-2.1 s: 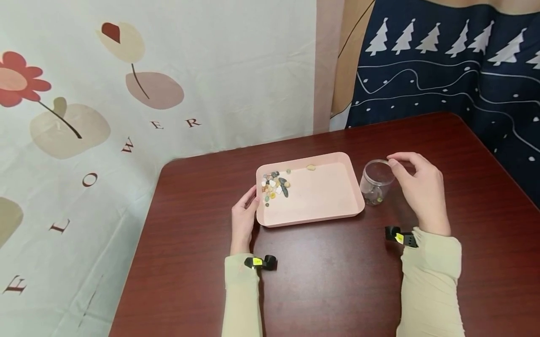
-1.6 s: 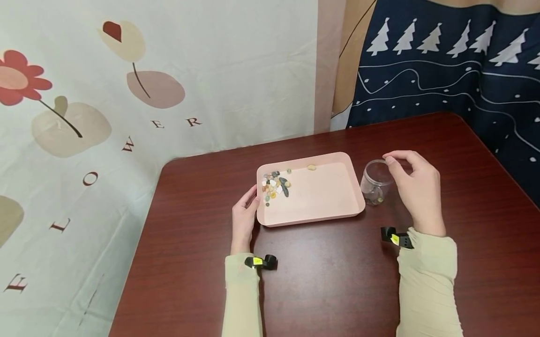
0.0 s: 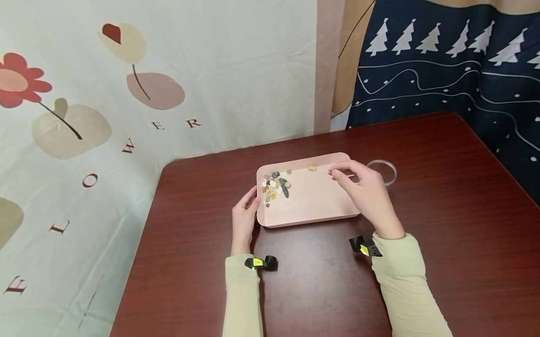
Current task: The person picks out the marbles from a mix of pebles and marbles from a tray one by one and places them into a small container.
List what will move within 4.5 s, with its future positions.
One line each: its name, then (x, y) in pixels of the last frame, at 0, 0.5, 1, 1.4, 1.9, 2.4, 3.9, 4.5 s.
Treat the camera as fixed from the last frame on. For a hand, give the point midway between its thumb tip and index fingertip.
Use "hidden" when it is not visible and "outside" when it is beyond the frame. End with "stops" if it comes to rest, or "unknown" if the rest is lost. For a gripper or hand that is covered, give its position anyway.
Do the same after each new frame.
right hand: (326, 172) (318, 171) (310, 169) (298, 168) (293, 164) (287, 165) (280, 173) (284, 181)

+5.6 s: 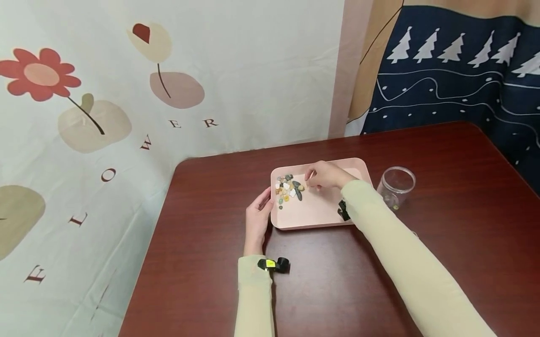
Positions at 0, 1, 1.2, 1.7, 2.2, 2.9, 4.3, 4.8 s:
small grey glass marble: (307, 182) (312, 184) (317, 187) (322, 191) (322, 193) (329, 188) (386, 166) (406, 163)
right hand: (299, 183) (306, 187) (310, 189) (315, 195) (314, 197) (322, 190) (381, 167) (401, 165)

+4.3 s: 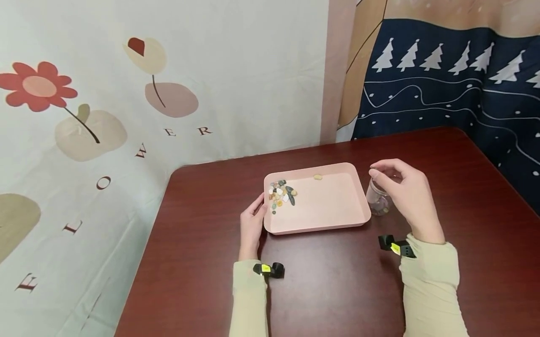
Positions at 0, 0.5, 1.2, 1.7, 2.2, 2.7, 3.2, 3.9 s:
small grey glass marble: (370, 168) (390, 166) (396, 166) (398, 168) (397, 168) hidden hidden hidden
right hand: (367, 169) (386, 168) (393, 167) (394, 169) (393, 169) (392, 173) stops

